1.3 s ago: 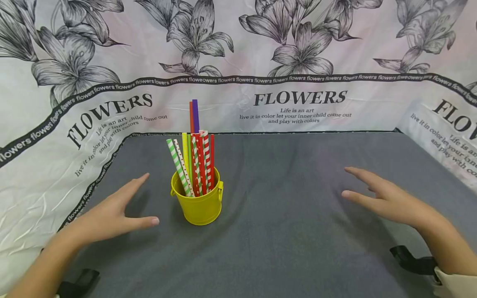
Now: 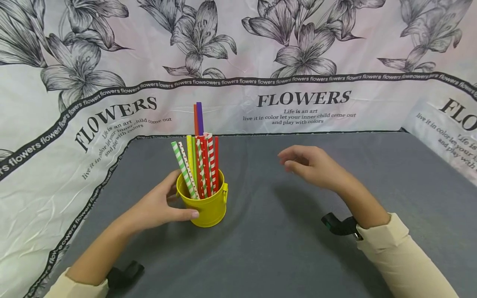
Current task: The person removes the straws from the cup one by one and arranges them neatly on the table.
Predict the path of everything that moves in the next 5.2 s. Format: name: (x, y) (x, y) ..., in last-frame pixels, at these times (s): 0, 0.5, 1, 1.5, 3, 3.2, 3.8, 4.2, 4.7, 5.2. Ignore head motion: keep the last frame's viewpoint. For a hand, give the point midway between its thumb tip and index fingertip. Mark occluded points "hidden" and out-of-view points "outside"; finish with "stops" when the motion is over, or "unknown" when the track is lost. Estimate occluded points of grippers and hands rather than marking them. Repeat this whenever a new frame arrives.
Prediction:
red and white striped straw: (212, 168) (212, 168) (212, 168) (212, 168) (216, 157) (217, 156) (217, 150) (223, 149) (220, 125) (247, 105)
right hand: (284, 162) (260, 153) (223, 153) (218, 159) (218, 155) (217, 155) (216, 155) (221, 151) (220, 133) (248, 107)

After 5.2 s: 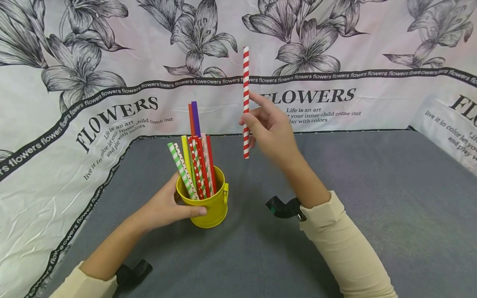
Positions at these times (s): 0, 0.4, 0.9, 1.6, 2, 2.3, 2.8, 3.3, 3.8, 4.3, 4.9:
red and white striped straw: (246, 103) (261, 111) (259, 131) (257, 147) (256, 154) (257, 155) (257, 156) stops
right hand: (248, 106) (262, 109) (260, 129) (259, 146) (258, 155) (257, 159) (259, 160) (251, 154) (223, 157) (212, 163) (208, 173)

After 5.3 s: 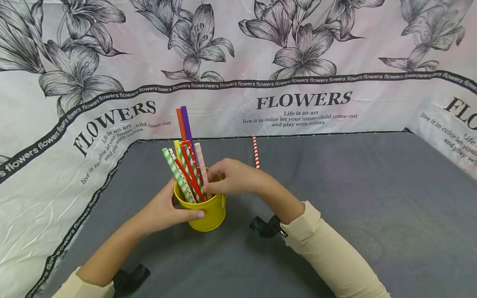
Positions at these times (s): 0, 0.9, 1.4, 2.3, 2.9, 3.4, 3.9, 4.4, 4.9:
pale pink patterned straw: (203, 171) (233, 125) (248, 116) (253, 123) (270, 122) (274, 128) (278, 136) (277, 151) (274, 156)
right hand: (210, 191) (229, 133) (243, 120) (252, 119) (269, 118) (274, 122) (279, 135) (278, 146) (276, 153)

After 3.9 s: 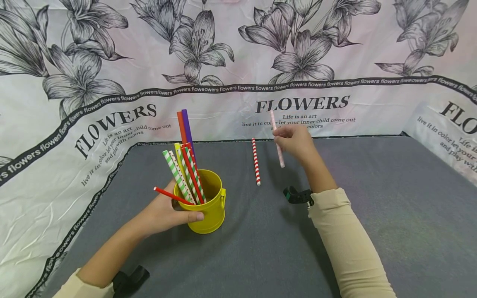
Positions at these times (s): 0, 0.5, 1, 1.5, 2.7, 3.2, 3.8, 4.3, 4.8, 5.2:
pale pink patterned straw: (277, 139) (276, 153) (273, 158) stops
right hand: (278, 137) (277, 148) (275, 156) (276, 156) (269, 150) (237, 151) (207, 163) (194, 178) (186, 188) (184, 192)

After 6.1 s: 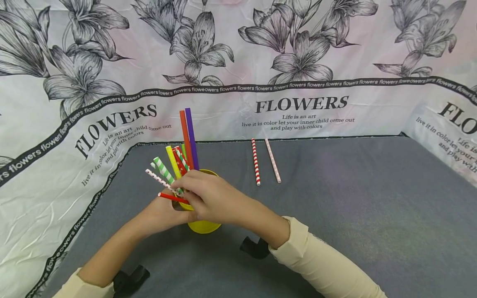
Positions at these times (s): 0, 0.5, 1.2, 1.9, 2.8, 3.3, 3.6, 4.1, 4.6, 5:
light green and white striped straw: (171, 180) (172, 183) (180, 165) (218, 131) (249, 104) (268, 96) (274, 96) (279, 98) (297, 100) (299, 109)
right hand: (183, 193) (182, 193) (184, 174) (215, 133) (253, 105) (272, 94) (278, 94) (284, 95) (300, 100) (302, 110)

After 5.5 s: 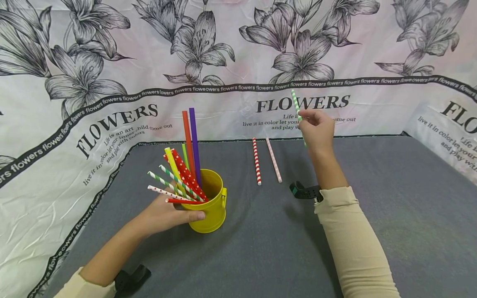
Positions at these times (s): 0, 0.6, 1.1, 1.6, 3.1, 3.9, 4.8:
light green and white striped straw: (300, 118) (296, 129) (295, 142) (292, 152) (289, 161) (289, 161) (298, 162)
right hand: (303, 119) (300, 129) (297, 138) (294, 148) (301, 154) (305, 148) (300, 166)

